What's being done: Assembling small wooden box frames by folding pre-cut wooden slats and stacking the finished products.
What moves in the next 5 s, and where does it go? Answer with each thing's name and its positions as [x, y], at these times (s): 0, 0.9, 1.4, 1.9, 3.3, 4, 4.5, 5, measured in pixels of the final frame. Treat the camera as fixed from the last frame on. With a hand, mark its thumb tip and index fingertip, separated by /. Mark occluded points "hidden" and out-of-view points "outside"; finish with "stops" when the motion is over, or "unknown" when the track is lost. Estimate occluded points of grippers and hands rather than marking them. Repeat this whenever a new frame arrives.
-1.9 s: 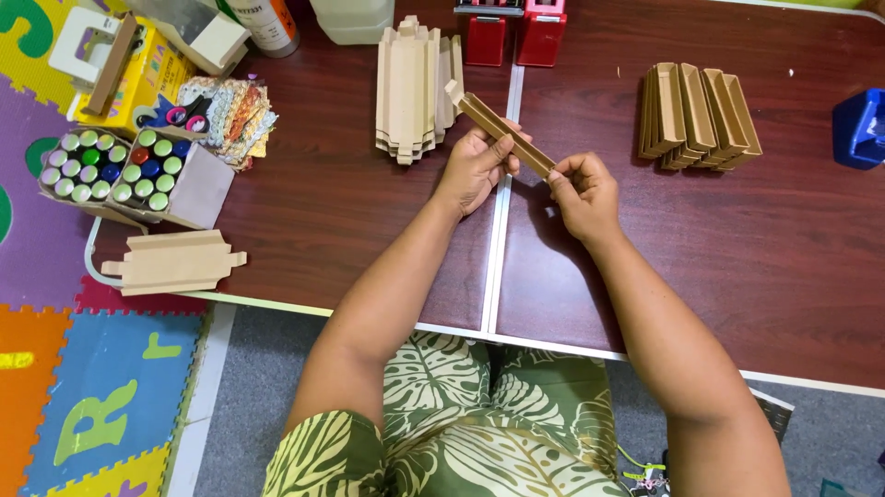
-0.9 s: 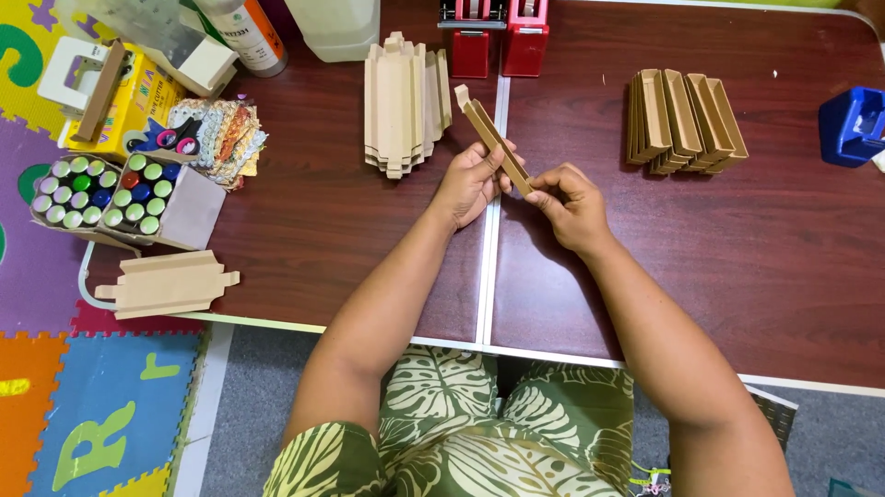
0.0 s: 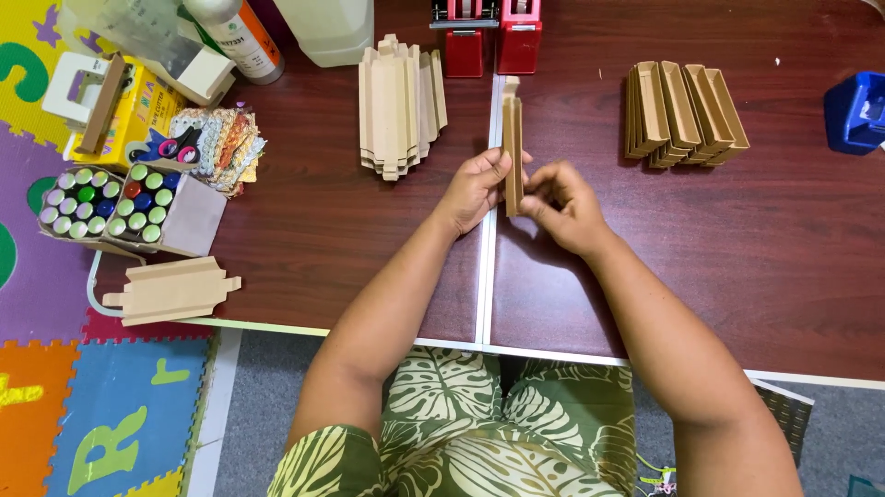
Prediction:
narrow brown cardboard tray: [513, 155] [537, 180] [535, 182] [532, 184] [534, 192] [530, 181] [524, 174] [532, 187]
left hand: [510, 151]/[525, 157] [528, 174]/[542, 169] [529, 175]/[541, 170] [529, 176]/[541, 172] [533, 182]/[543, 180] [523, 167]/[534, 166] [518, 160]/[530, 165] [534, 176]/[543, 175]
right hand: [522, 200]/[529, 177] [560, 163]/[575, 140] [560, 163]/[576, 149] [560, 160]/[606, 139] [576, 164]/[584, 167] [567, 160]/[579, 137] [567, 158]/[584, 131] [573, 159]/[570, 143]

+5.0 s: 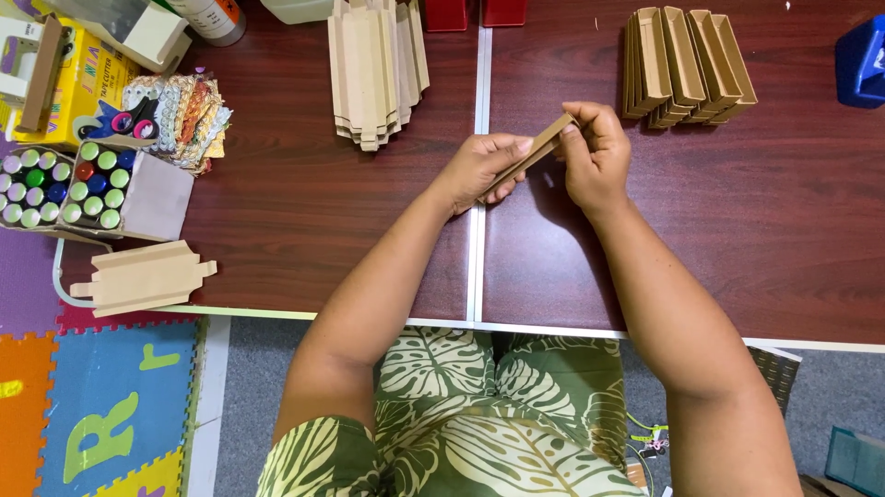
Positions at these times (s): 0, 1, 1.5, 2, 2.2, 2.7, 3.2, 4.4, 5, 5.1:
narrow brown cardboard tray: [526, 157] [517, 139] [491, 109] [502, 118] [503, 119] [503, 119] [508, 122] [522, 153] [515, 138] [520, 120]
left hand: [528, 146]/[538, 144] [510, 128]/[525, 140] [485, 115]/[501, 90] [495, 125]/[512, 102] [498, 126]/[514, 105] [496, 123]/[510, 107] [497, 124]/[510, 111] [513, 151]/[534, 128] [484, 127]/[505, 121] [463, 108]/[487, 99]
right hand: [570, 124]/[567, 106] [558, 129]/[566, 98] [500, 187]/[503, 169] [496, 181]/[500, 175] [495, 181]/[500, 174] [496, 183]/[506, 176] [494, 183]/[513, 159] [562, 129]/[569, 88] [564, 134]/[566, 109] [568, 128]/[574, 107]

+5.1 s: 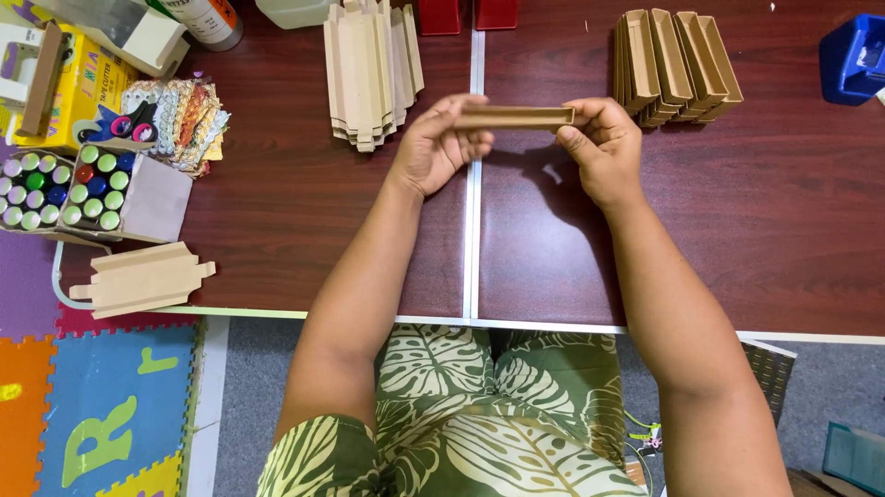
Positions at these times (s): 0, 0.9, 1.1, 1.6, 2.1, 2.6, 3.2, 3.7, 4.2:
narrow brown cardboard tray: [514, 117] [517, 112] [512, 113] [510, 115] [512, 122] [557, 79] [663, 44] [652, 49] [650, 46]
left hand: [459, 106]/[482, 98] [462, 104]/[468, 94] [457, 105]/[463, 94] [460, 104]/[464, 95] [460, 102]/[468, 97] [463, 100]/[469, 96] [470, 106]/[477, 102] stops
right hand: [561, 125]/[568, 104] [563, 116]/[567, 110] [554, 120]/[560, 108] [552, 127]/[560, 114] [543, 140]/[549, 118] [585, 112]/[595, 94] [662, 85]/[680, 73] [650, 89]/[667, 76] [639, 93]/[657, 82]

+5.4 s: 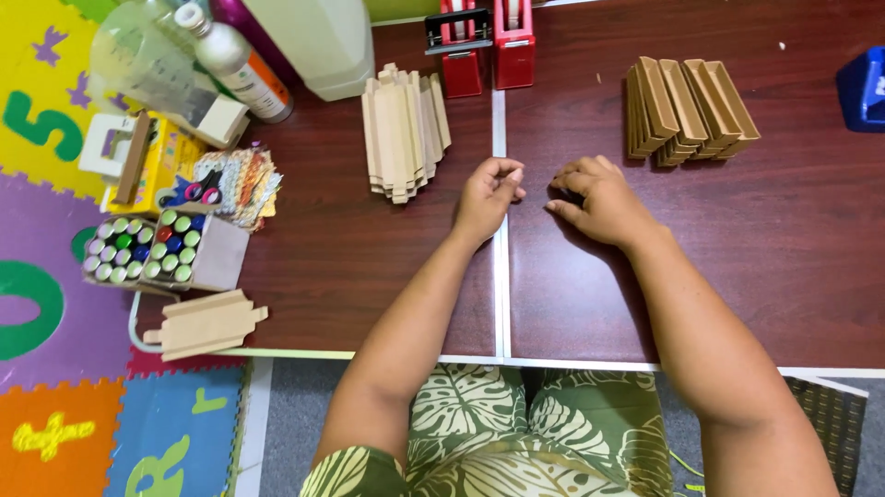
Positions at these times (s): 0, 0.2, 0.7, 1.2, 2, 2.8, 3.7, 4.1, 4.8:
pre-cut tan cardboard blank with tabs: [394, 131] [394, 131] [390, 130] [391, 130] [549, 163] [503, 163] [501, 172] [516, 184] [525, 188]
left hand: [517, 172]/[521, 165] [521, 175]/[525, 171] [423, 164]/[409, 159] [409, 167]/[405, 160] [486, 176]/[501, 175] [497, 170]/[453, 138] [488, 168]/[470, 147] [506, 179]/[499, 162] [519, 178]/[523, 175]
right hand: [550, 206]/[552, 187] [551, 209]/[551, 191] [554, 202]/[557, 187] [558, 198]/[560, 185] [596, 149]/[570, 164] [532, 181]/[535, 169] [545, 169]/[534, 169] [519, 198]/[528, 183] [524, 189]/[532, 187]

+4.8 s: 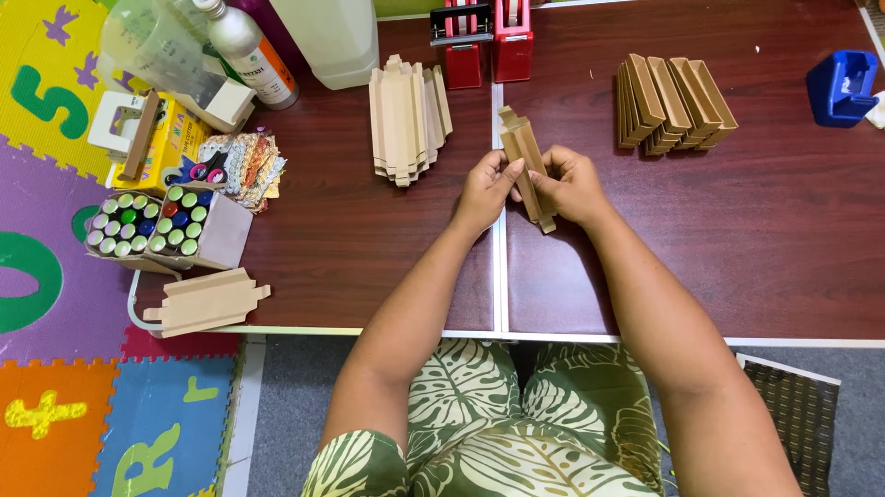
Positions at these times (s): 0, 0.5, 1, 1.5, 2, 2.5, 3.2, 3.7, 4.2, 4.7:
pre-cut tan cardboard blank with tabs: [527, 170] [515, 163] [511, 173] [496, 164] [495, 164] [497, 165] [510, 197] [507, 194] [490, 173] [494, 158]
left hand: [521, 162]/[524, 161] [503, 156]/[503, 164] [510, 152]/[503, 159] [484, 143]/[486, 154] [485, 152]/[484, 153] [488, 149]/[488, 152] [520, 163]/[510, 168] [503, 153]/[493, 162] [489, 143]/[484, 146] [510, 146]/[504, 155]
right hand: [525, 173]/[532, 172] [520, 172]/[523, 174] [515, 186]/[520, 188] [511, 185]/[507, 178] [512, 186]/[503, 156] [510, 191]/[501, 175] [506, 191]/[523, 206] [505, 196]/[520, 203] [515, 183]/[514, 185] [514, 174]/[522, 187]

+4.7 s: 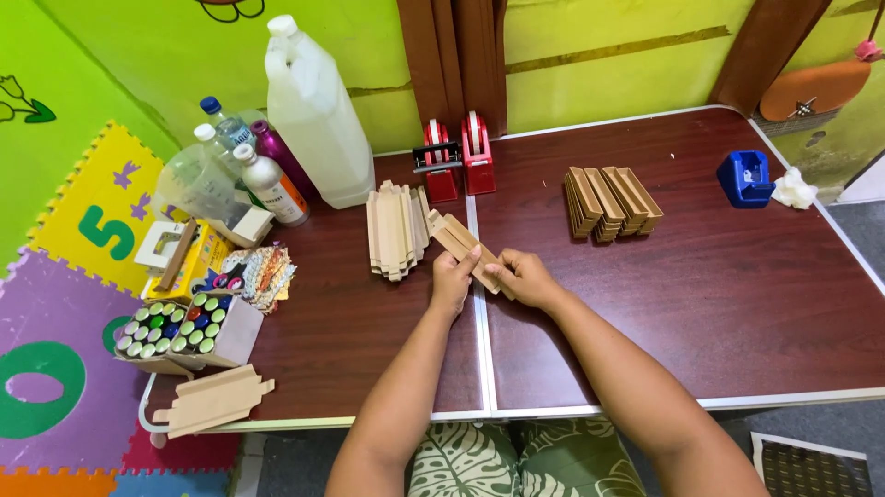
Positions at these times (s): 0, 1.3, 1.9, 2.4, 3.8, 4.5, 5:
pre-cut tan cardboard blank with tabs: [470, 253] [456, 233] [470, 237] [493, 257] [490, 278] stops
left hand: [481, 242]/[478, 250] [486, 247]/[480, 259] [498, 255]/[490, 262] [499, 262]/[497, 262] [471, 241]/[469, 244] stops
right hand: [489, 265]/[498, 275] [486, 270]/[496, 274] [498, 247]/[501, 245] [499, 256]/[506, 269] [486, 280]/[489, 277] stops

